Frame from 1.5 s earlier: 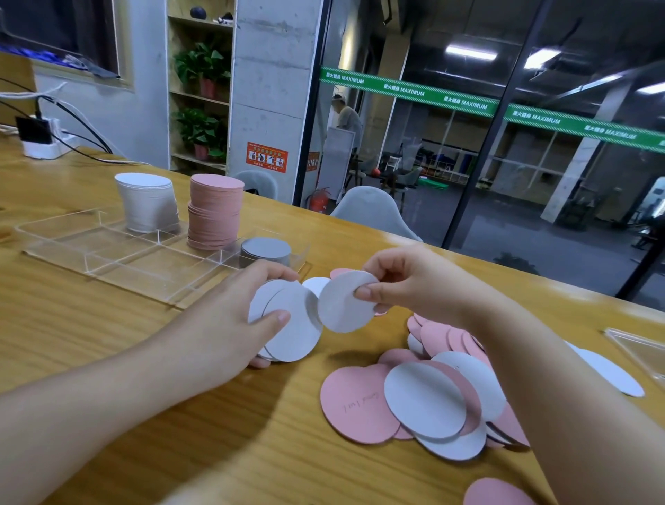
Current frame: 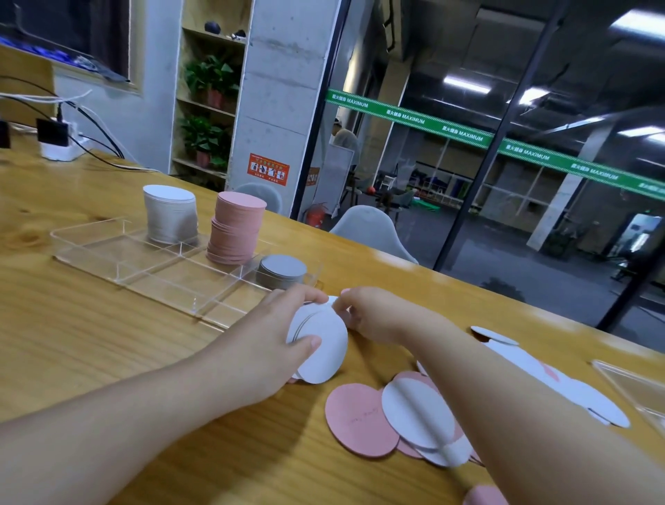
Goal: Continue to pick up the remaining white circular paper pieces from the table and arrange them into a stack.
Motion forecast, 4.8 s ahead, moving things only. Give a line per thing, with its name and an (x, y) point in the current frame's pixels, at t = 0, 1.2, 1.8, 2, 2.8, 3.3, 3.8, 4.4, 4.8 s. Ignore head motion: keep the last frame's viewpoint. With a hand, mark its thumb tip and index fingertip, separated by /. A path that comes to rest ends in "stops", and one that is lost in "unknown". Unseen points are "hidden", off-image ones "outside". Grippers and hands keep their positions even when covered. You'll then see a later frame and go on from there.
stack of white paper circles: (317, 343) (319, 344) (327, 347) (334, 354) (417, 367) (372, 367) (371, 365) (422, 421) (415, 422)
white paper circle: (330, 303) (348, 304) (377, 331) (361, 358) hidden hidden hidden hidden hidden
white paper circle: (418, 412) (418, 412) (418, 412) (418, 412) (443, 434) (468, 436) (464, 433) (469, 469) hidden
left hand: (322, 329)/(333, 296) (323, 330)/(336, 298) (325, 322)/(345, 302) (341, 350)/(365, 322) (400, 346)/(431, 322) (365, 348)/(382, 305) (366, 352)/(377, 302) (413, 405)/(453, 351) (399, 399)/(463, 381)
right hand: (349, 313)/(340, 318) (351, 293)/(346, 287) (390, 322)/(390, 325) (368, 343)/(379, 340) (413, 440)/(416, 376) (430, 431)/(445, 357) (460, 408)/(468, 418) (469, 404)/(470, 408) (461, 417)/(469, 366)

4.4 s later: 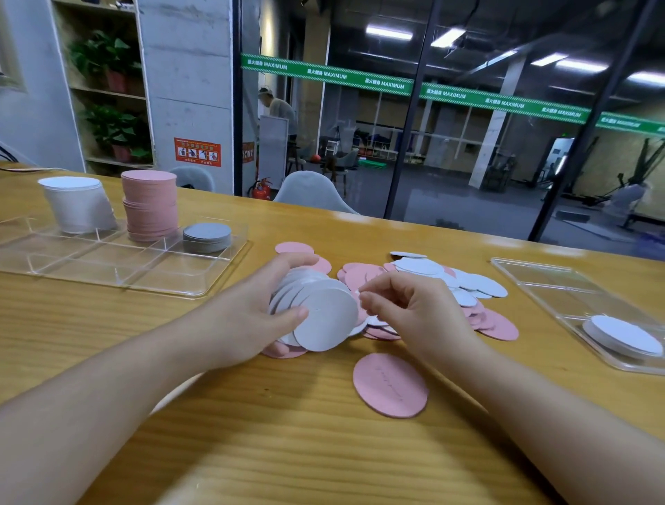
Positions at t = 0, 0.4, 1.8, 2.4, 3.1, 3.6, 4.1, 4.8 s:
stack of white paper circles: (315, 310) (312, 314) (298, 306) (301, 311) (301, 309) (296, 300) (304, 316) (361, 263)
white paper circle: hidden (380, 304) (361, 324) (302, 314) hidden hidden hidden hidden
white paper circle: hidden hidden (330, 343) (330, 343) (328, 345) (338, 316) (303, 319) hidden
left hand: (312, 304)/(326, 252) (303, 304)/(337, 272) (286, 292)/(321, 266) (309, 296)/(329, 270) (302, 295)/(325, 272) (295, 287)/(314, 262) (319, 312)/(340, 270) (371, 254)/(373, 205)
right hand: (361, 296)/(357, 297) (365, 312)/(372, 275) (362, 293)/(354, 280) (332, 309)/(329, 293) (351, 350)/(360, 354) (359, 305)/(361, 304) (332, 305)/(331, 309) (384, 241)/(365, 228)

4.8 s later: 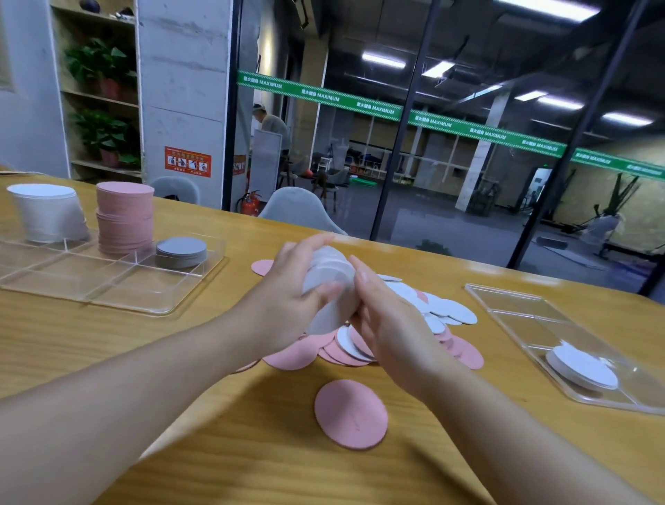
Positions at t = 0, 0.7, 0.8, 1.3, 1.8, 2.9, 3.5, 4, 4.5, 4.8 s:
stack of white paper circles: (328, 288) (342, 311) (341, 312) (341, 312) (342, 312) (334, 311) (340, 314) (336, 313) (342, 313) (342, 312)
small bunch of white paper circles: (402, 293) (393, 291) (392, 292) (383, 288) (392, 290) (351, 311) hidden hidden hidden hidden
white paper circle: hidden hidden hidden hidden hidden hidden (388, 314) (377, 312) (351, 309) hidden
left hand: (339, 280)/(342, 232) (347, 300)/(345, 259) (344, 299)/(339, 259) (336, 297)/(333, 259) (337, 296)/(337, 261) (338, 294)/(324, 257) (336, 296)/(326, 258) (333, 294)/(320, 259) (339, 298)/(324, 259) (338, 297)/(323, 259)
right hand: (349, 268)/(336, 253) (397, 303)/(406, 285) (389, 297)/(401, 284) (373, 288)/(382, 283) (378, 295)/(390, 265) (334, 333)/(346, 279) (383, 313)/(391, 301) (387, 306)/(391, 312) (389, 294)/(388, 283) (391, 304)/(404, 300)

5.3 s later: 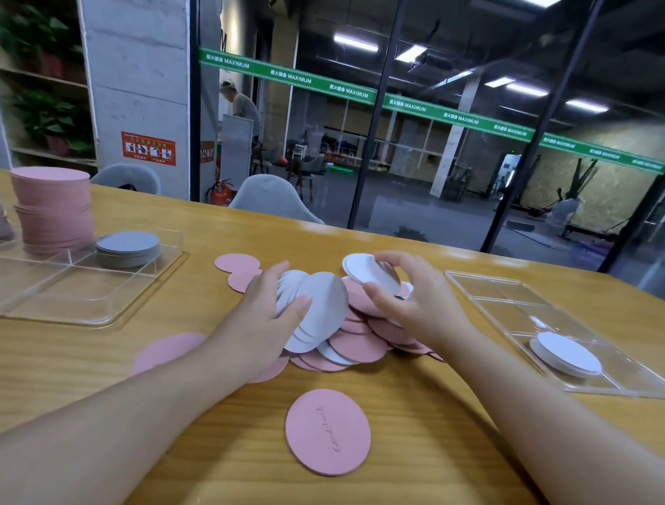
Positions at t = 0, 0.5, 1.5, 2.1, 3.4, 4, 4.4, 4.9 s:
small bunch of white paper circles: (371, 274) (336, 288) hidden hidden hidden hidden hidden hidden
white paper circle: hidden hidden (406, 317) (387, 269) (324, 310) hidden hidden hidden
small bunch of white paper circles: hidden (431, 301) (431, 301) (431, 301) (419, 294) (428, 312) (433, 312) (436, 314)
left hand: (307, 291)/(288, 252) (302, 285)/(286, 253) (313, 297)/(292, 252) (314, 297)/(293, 251) stops
right hand: (361, 283)/(369, 255) (324, 319)/(333, 254) (397, 324)/(404, 310) (400, 249)/(402, 257) (403, 295)/(422, 277) (421, 295)/(433, 281) (418, 303)/(430, 291) (416, 310)/(433, 315)

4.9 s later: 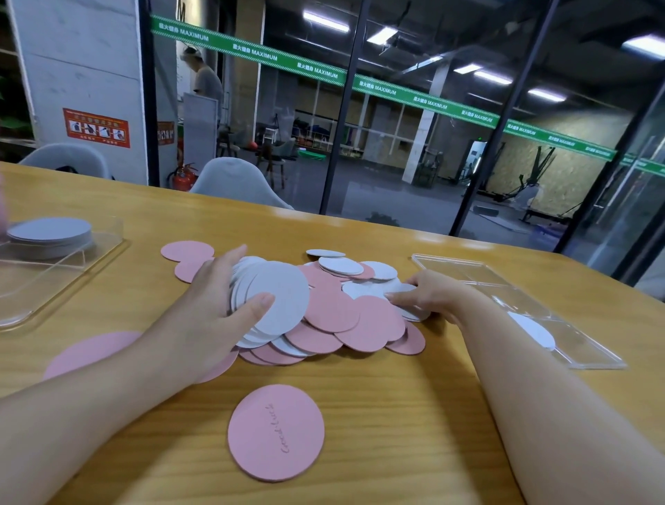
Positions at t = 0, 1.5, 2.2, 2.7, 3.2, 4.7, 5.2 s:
small bunch of white paper circles: (401, 298) (349, 237) (325, 241) (305, 273) hidden hidden hidden
small bunch of white paper circles: hidden hidden hidden hidden hidden (351, 249) (311, 238)
left hand: (270, 290)/(248, 233) (273, 287)/(249, 234) (272, 292)/(248, 233) (275, 290)/(248, 233) (274, 300)/(254, 229) (264, 304)/(258, 231) (260, 303)/(255, 231)
right hand: (381, 295)/(399, 299) (350, 239)/(356, 227) (319, 218)/(319, 213) (303, 249)/(303, 245) (286, 211)/(294, 220) (335, 248)/(363, 239) (292, 238)/(325, 232)

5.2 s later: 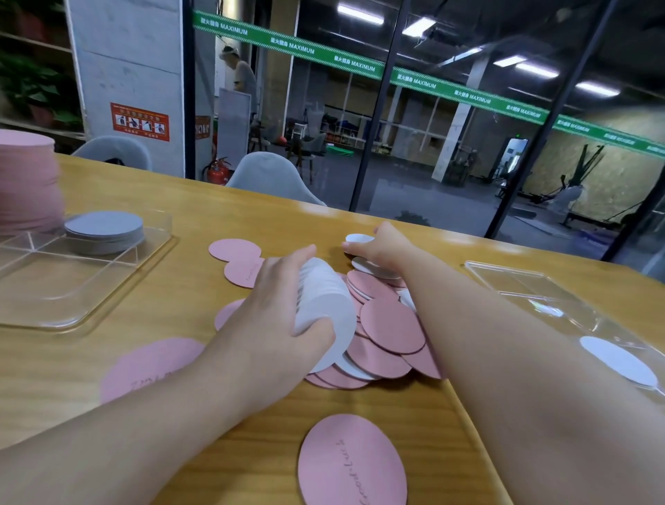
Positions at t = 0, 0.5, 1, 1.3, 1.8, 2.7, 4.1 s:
small bunch of white paper circles: (361, 241) (377, 243) (377, 263) (378, 257) (398, 260) hidden hidden
left hand: (326, 317)/(317, 234) (327, 319)/(317, 236) (328, 318)/(318, 234) (326, 318)/(318, 235) (326, 309)/(310, 236) (342, 318)/(308, 235) (341, 323)/(323, 236)
right hand: (341, 240)/(374, 234) (364, 242)/(392, 224) (363, 264)/(392, 244) (363, 263)/(387, 237) (366, 280)/(397, 222) (309, 384)/(336, 270) (434, 333)/(442, 323)

